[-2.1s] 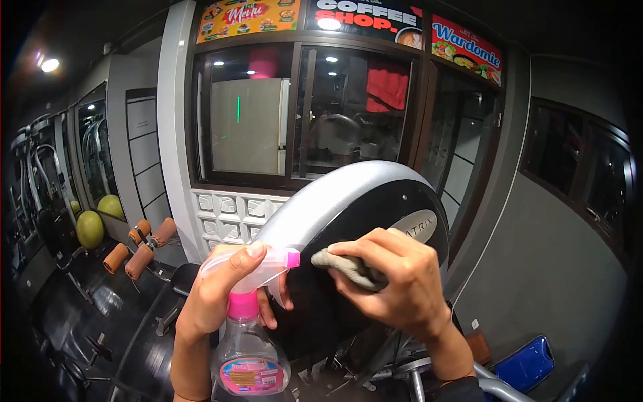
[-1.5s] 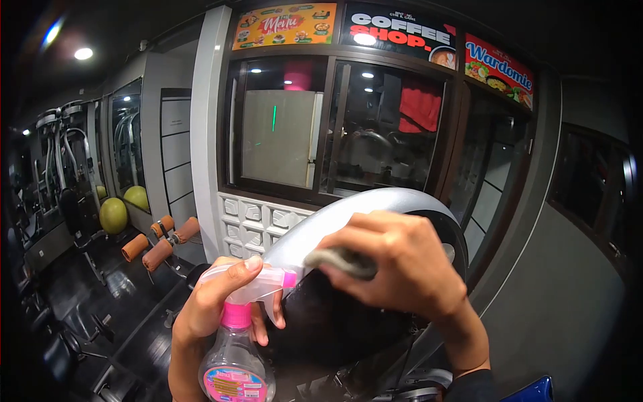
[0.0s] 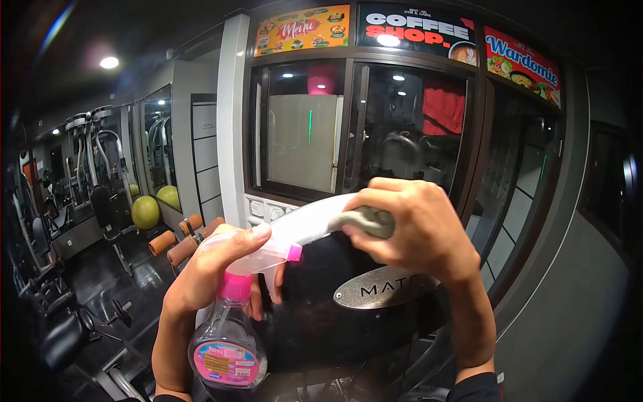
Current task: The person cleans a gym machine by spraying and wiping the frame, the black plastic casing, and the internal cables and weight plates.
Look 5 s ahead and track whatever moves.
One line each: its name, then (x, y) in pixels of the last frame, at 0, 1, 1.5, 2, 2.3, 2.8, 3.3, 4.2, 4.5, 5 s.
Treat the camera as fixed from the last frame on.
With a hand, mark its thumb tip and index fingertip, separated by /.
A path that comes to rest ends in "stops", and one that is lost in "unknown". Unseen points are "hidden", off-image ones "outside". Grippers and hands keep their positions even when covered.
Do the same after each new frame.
clear spray bottle with pink nozzle: (232, 316) (235, 320) (233, 339) (233, 361) (236, 373) (252, 383) (252, 381) (236, 352) (239, 339) (253, 353)
grey-green cleaning cloth: (364, 222) (385, 258) (419, 278) (391, 325) (391, 331) (417, 342) (419, 348) (443, 319) (417, 333) (394, 313)
left hand: (259, 222)/(274, 273) (260, 226)/(279, 272) (266, 260)/(282, 300) (276, 296)/(281, 330) (283, 318)/(284, 345) (293, 338)/(290, 358) (289, 349)/(285, 363) (278, 320)/(278, 333) (274, 302)/(277, 324) (283, 299)/(289, 320)
right hand: (357, 227)/(359, 210) (379, 254)/(384, 240) (412, 274)/(419, 258) (379, 324)/(388, 305) (382, 325)/(392, 311) (406, 334)/(419, 324) (410, 339)/(423, 330) (434, 308)/(446, 299) (404, 334)/(414, 317) (393, 314)/(394, 293)

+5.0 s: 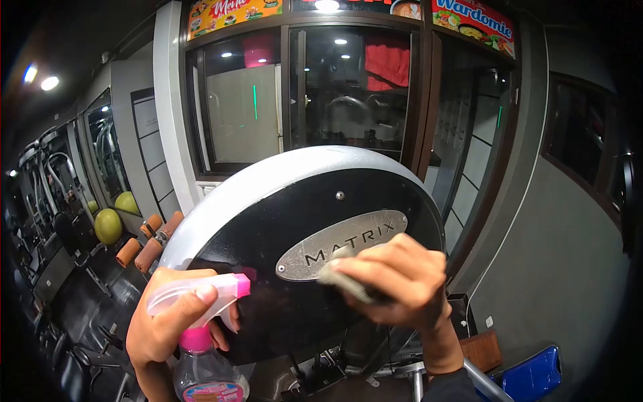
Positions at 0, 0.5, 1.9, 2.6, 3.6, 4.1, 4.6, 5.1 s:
clear spray bottle with pink nozzle: (201, 352) (205, 347) (177, 298) (181, 306) (293, 259) (278, 265) (269, 296) (265, 303)
grey-green cleaning cloth: (350, 281) (363, 223) (317, 163) (335, 149) (382, 157) (392, 171) (412, 189) (391, 213)
left hand: (211, 287)/(234, 308) (204, 252)/(227, 290) (190, 200)/(214, 252) (193, 208)/(221, 253) (318, 141)/(324, 187) (295, 155)/(307, 195) (305, 188)/(306, 230) (304, 201)/(308, 240)
right hand: (351, 282)/(343, 260) (356, 226)/(354, 204) (310, 169)/(302, 151) (319, 151)/(312, 141) (367, 157)/(362, 146) (384, 174)/(378, 157) (404, 194)/(406, 177) (381, 216)/(387, 200)

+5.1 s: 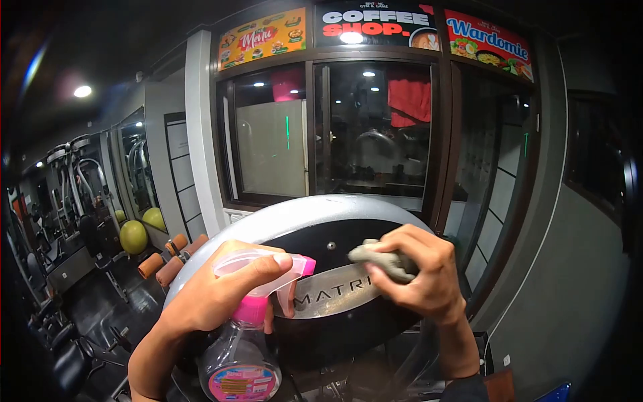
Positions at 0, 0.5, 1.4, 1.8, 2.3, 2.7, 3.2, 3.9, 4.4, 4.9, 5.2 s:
clear spray bottle with pink nozzle: (247, 332) (253, 342) (305, 388) (311, 385) (355, 382) (385, 362) (379, 354) (370, 352) (378, 344) (381, 341) (381, 339)
grey-green cleaning cloth: (384, 261) (374, 297) (427, 301) (410, 324) (395, 339) (445, 311) (417, 307) (443, 277) (418, 241) (395, 210) (438, 231)
left hand: (286, 252)/(295, 284) (295, 262)/(303, 291) (338, 333)/(336, 348) (335, 338)/(334, 345) (379, 331)/(373, 343) (427, 295)/(403, 323) (392, 294)/(390, 311) (385, 301)/(380, 317) (383, 288)/(376, 306) (381, 280)/(374, 302) (381, 274)/(374, 290)
right hand: (374, 264)/(381, 249) (361, 300)/(375, 287) (416, 298)/(426, 289) (402, 323)/(413, 312) (385, 342)/(398, 330) (436, 304)/(445, 297) (406, 310)/(417, 296) (432, 273)/(438, 261) (410, 242)/(410, 230) (391, 208)/(391, 196) (430, 224)/(426, 215)

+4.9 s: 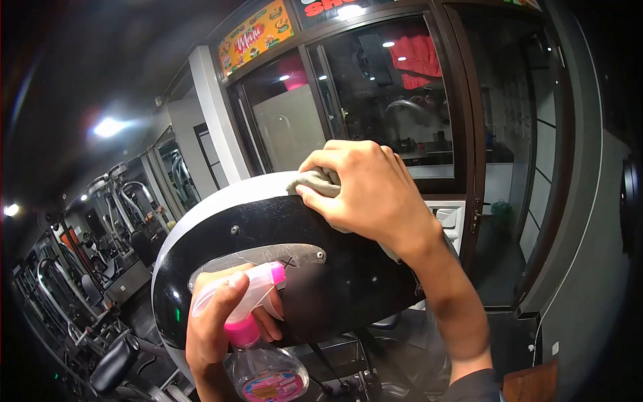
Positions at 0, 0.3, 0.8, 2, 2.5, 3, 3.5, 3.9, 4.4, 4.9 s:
clear spray bottle with pink nozzle: (253, 342) (256, 339) (274, 328) (291, 341) (316, 360) (375, 348) (390, 336) (391, 339) (392, 341) (396, 348)
grey-green cleaning cloth: (321, 185) (401, 205) (395, 190) (371, 287) (383, 320) (439, 271) (461, 279) (443, 227) (469, 267) (470, 302)
left hand: (240, 273)/(274, 298) (241, 266)/(275, 283) (264, 243)/(297, 275) (292, 262)/(312, 293) (325, 300)/(344, 313) (412, 316)/(395, 321) (414, 309)/(394, 322) (418, 307)/(398, 322) (417, 314)/(393, 326) (426, 325)/(396, 326)
right hand: (311, 185)/(316, 169) (383, 197)/(383, 185) (376, 179)/(378, 169) (359, 287)/(366, 269) (374, 316)/(383, 306) (429, 263)/(436, 250) (451, 269)/(458, 257) (429, 209)/(431, 198) (461, 254)/(465, 246) (462, 297)/(469, 286)

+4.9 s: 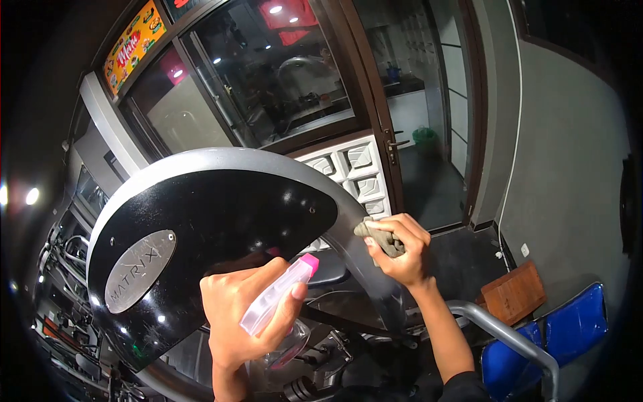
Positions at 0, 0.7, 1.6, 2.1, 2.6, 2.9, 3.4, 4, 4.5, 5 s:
clear spray bottle with pink nozzle: (283, 316) (276, 330) (322, 331) (338, 316) (331, 320) (328, 324) (327, 326) (326, 326) (331, 330) (336, 327)
grey-green cleaning cloth: (382, 238) (374, 260) (374, 249) (403, 280) (394, 253) (404, 299) (384, 290) (360, 292) (372, 288) (409, 309)
left hand: (302, 284)/(282, 290) (299, 288)/(290, 298) (332, 294)/(345, 300) (335, 290)/(350, 294) (331, 296)/(342, 301) (331, 300)/(342, 303) (324, 302)/(338, 306) (321, 303)/(336, 307) (327, 310)/(341, 310) (336, 306)/(346, 305)
right hand: (371, 234)/(373, 221) (366, 261)/(360, 248) (365, 250)/(363, 233) (398, 267)/(401, 258) (386, 236)/(388, 228) (403, 281)/(408, 271) (383, 293)/(373, 282) (361, 290)/(359, 285) (372, 291)/(366, 280) (406, 296)/(412, 288)

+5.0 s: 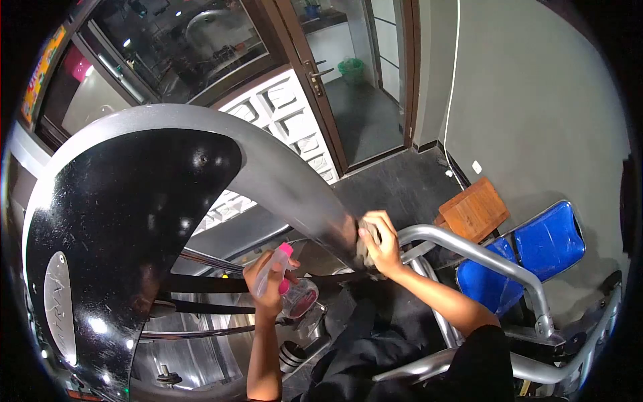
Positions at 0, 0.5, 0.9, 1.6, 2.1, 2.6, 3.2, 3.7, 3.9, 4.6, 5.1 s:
clear spray bottle with pink nozzle: (286, 284) (295, 286) (302, 289) (303, 289) (305, 291) (310, 287) (320, 292) (325, 298) (328, 297) (327, 290) (327, 291)
grey-green cleaning cloth: (367, 243) (367, 228) (361, 222) (358, 247) (355, 252) (354, 252) (366, 268) (363, 222) (367, 244) (363, 242) (366, 263)
left hand: (276, 260)/(290, 254) (289, 265)/(299, 263) (293, 270)/(307, 268) (300, 267)/(308, 264) (305, 268)/(312, 267) (313, 265)/(315, 266) (310, 284)/(322, 281) (316, 284)/(329, 284) (323, 283)/(332, 283) (317, 272)/(327, 276) (318, 274)/(328, 277)
right hand: (360, 229)/(364, 219) (364, 210)/(364, 209) (356, 208)/(357, 200) (352, 254)/(345, 249) (349, 260)/(344, 257) (348, 259)/(344, 251) (368, 243)/(369, 237) (358, 211)/(360, 207) (365, 232)/(365, 228) (368, 237)/(363, 226) (367, 248)/(371, 242)

